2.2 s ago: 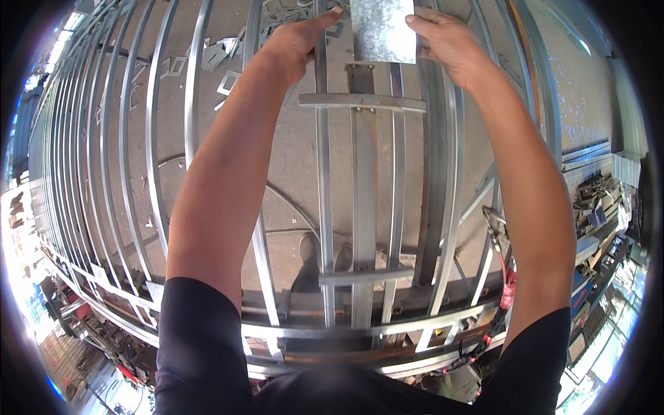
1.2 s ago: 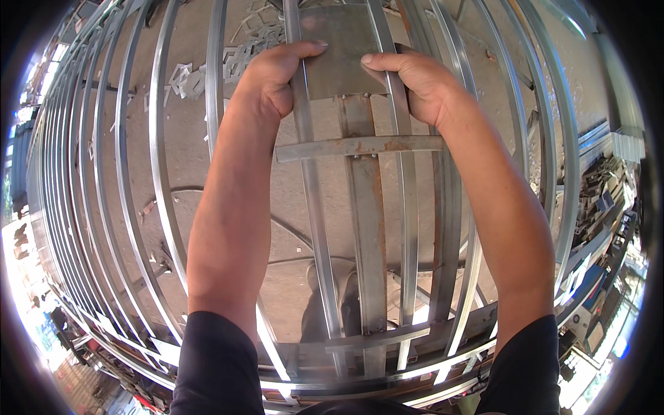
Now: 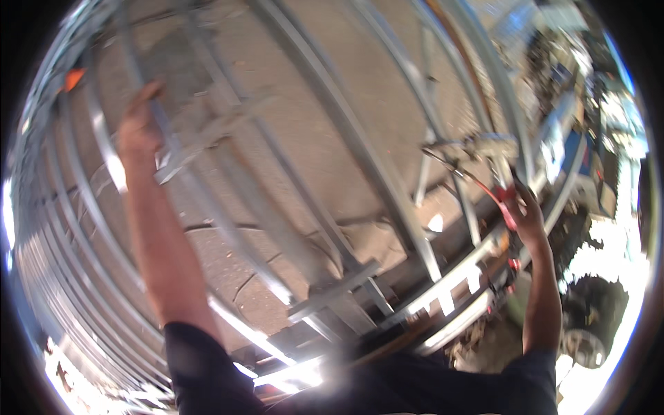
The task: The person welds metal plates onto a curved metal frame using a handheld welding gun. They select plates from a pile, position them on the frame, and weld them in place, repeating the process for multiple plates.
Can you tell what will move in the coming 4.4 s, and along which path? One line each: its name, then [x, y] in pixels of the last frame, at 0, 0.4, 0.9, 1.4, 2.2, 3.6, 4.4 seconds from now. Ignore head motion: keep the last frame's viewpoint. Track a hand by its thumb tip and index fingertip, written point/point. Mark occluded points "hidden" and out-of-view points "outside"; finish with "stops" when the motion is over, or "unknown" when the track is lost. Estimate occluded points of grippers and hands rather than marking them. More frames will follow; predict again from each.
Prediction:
square galvanized metal plate: [181, 68] [176, 68] [185, 59] [192, 54] [173, 81] stops
welding gun with red-taped handle: [500, 166] [507, 174] [506, 156] hidden [228, 8] [211, 36] [214, 35]
left hand: [151, 85]/[159, 81] [170, 71]/[174, 71] [179, 56]/[186, 57] [187, 56]/[192, 58] [169, 76]/[175, 78] stops
right hand: [507, 201]/[514, 181] [508, 215]/[516, 198] unknown

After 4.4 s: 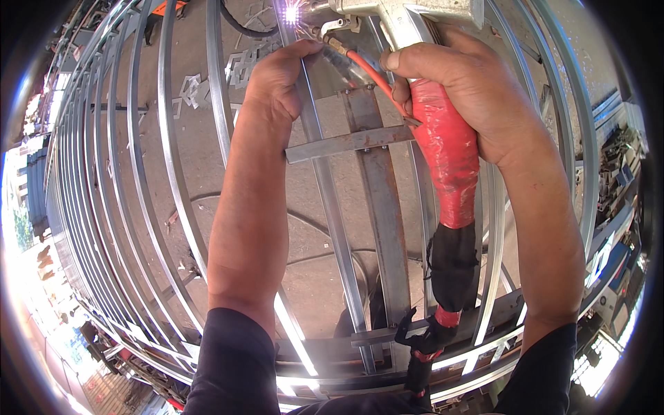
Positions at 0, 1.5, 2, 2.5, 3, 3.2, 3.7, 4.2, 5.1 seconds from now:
welding gun with red-taped handle: [412, 33] [479, 160] [506, 157] [558, 162] [617, 87] outside [425, 24] [419, 32] [410, 26]
left hand: [315, 40]/[326, 43] [291, 21]/[319, 24] [294, 24]/[339, 17] [289, 27]/[324, 23] [332, 33]/[336, 36] [339, 26]/[343, 30] [349, 27]/[349, 33] [349, 31]/[352, 34] [355, 28]/[360, 31]
right hand: [392, 60]/[393, 61] [467, 212]/[455, 171] [494, 205]/[485, 156] [543, 211]/[532, 152] [587, 189]/[566, 114] outside [401, 63]/[430, 88] [395, 77]/[436, 89] [393, 71]/[425, 60]

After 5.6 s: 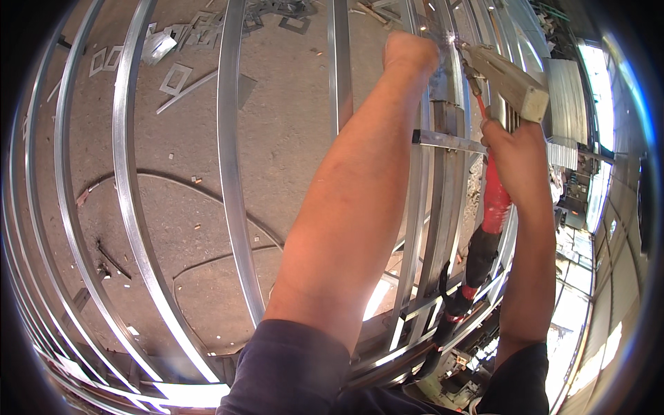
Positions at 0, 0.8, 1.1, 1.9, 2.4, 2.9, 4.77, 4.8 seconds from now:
welding gun with red-taped handle: [509, 98] [512, 177] [507, 176] [508, 177] [510, 183] [580, 209] [496, 155] [495, 153]
left hand: [426, 53]/[418, 53] [432, 51]/[420, 52] [430, 52]/[422, 53] [428, 55]/[425, 53] [427, 54]/[426, 54] [417, 18]/[402, 32] [411, 60]/[414, 64] [412, 60]/[416, 64]
right hand: [488, 125]/[496, 131] [495, 204]/[501, 193] [487, 207]/[494, 224] [488, 210]/[498, 202] [491, 219]/[500, 214] [568, 237]/[562, 210] [474, 162]/[488, 158] [474, 163]/[487, 158]

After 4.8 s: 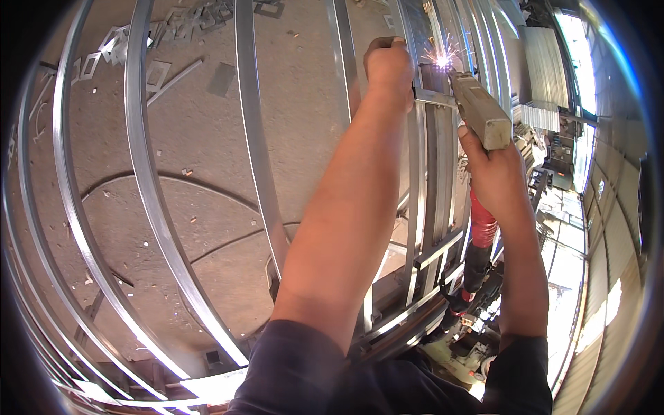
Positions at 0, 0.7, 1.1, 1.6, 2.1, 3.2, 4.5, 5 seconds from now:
welding gun with red-taped handle: [480, 119] [483, 120] [537, 140] [582, 141] [506, 127] [492, 124] stops
left hand: [399, 39]/[402, 42] [400, 40]/[402, 42] [397, 41]/[400, 43] [377, 43]/[382, 51] [408, 137]/[382, 113] [406, 144]/[383, 119] [406, 144]/[375, 116] [407, 146]/[382, 120]
right hand: [463, 129]/[474, 123] [465, 131]/[477, 130] [527, 152]/[525, 151] [591, 144]/[561, 146] [519, 122]/[490, 126] [504, 124]/[475, 123] stops

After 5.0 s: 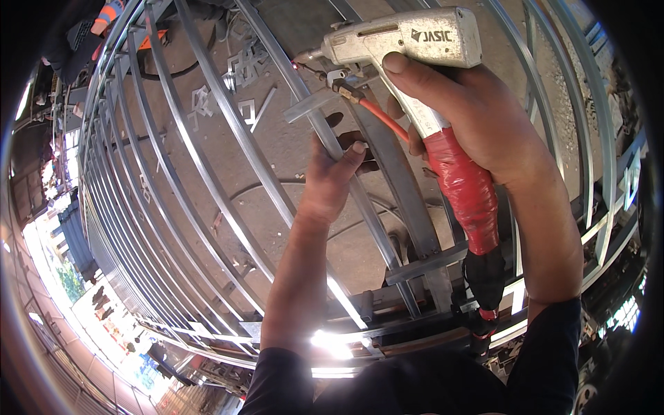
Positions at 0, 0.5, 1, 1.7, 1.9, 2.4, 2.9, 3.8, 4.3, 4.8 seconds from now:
welding gun with red-taped handle: [407, 68] [398, 66] [396, 65] [479, 61] [486, 69] [477, 71] [419, 64] [410, 66] [442, 59] [608, 200]
left hand: [360, 142]/[343, 119] [362, 141]/[346, 119] [361, 141]/[341, 116] [357, 146]/[337, 122] [355, 149]/[337, 123] [354, 149]/[344, 121] [359, 146]/[345, 120] [357, 147]/[341, 120] [356, 147]/[340, 121] [351, 147]/[294, 124]
right hand: [389, 68]/[388, 79] [387, 64]/[383, 74] [384, 64]/[381, 73] [465, 45]/[449, 90] [476, 42]/[455, 90] [449, 89]/[434, 83] [410, 98]/[403, 74] [397, 101]/[395, 75] [447, 48]/[425, 76] [609, 208]/[578, 205]

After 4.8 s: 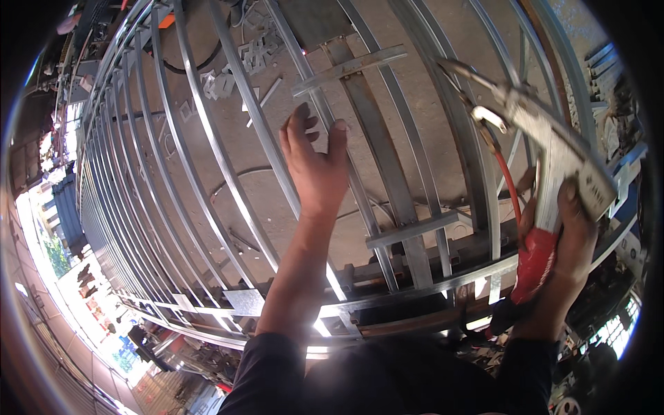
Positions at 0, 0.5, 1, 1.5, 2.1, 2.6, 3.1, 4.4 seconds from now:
welding gun with red-taped handle: [555, 156] [571, 266] [428, 329] [332, 319] [308, 328] stops
steel spacer jig with two crossbars: [385, 150] [375, 171] [165, 298] [185, 305] [180, 298] [188, 231] [224, 207] [206, 220]
square galvanized metal plate: [244, 302] [244, 302] [244, 302] [244, 302] [249, 310] [261, 294] [275, 298] [185, 114]
left hand: [343, 126]/[297, 103] [395, 156]/[351, 127] [165, 292]/[145, 277] [191, 307]/[180, 290] [184, 299]/[173, 281] [182, 223]/[177, 210] [230, 206]/[210, 193] [172, 121]/[176, 122]
right hand: [568, 176]/[542, 180] [572, 282]/[561, 266] [419, 345]/[428, 322] [349, 324]/[334, 312] [286, 326]/[261, 307] [272, 300]/[295, 284] [301, 304]/[311, 291] [178, 124]/[182, 89]

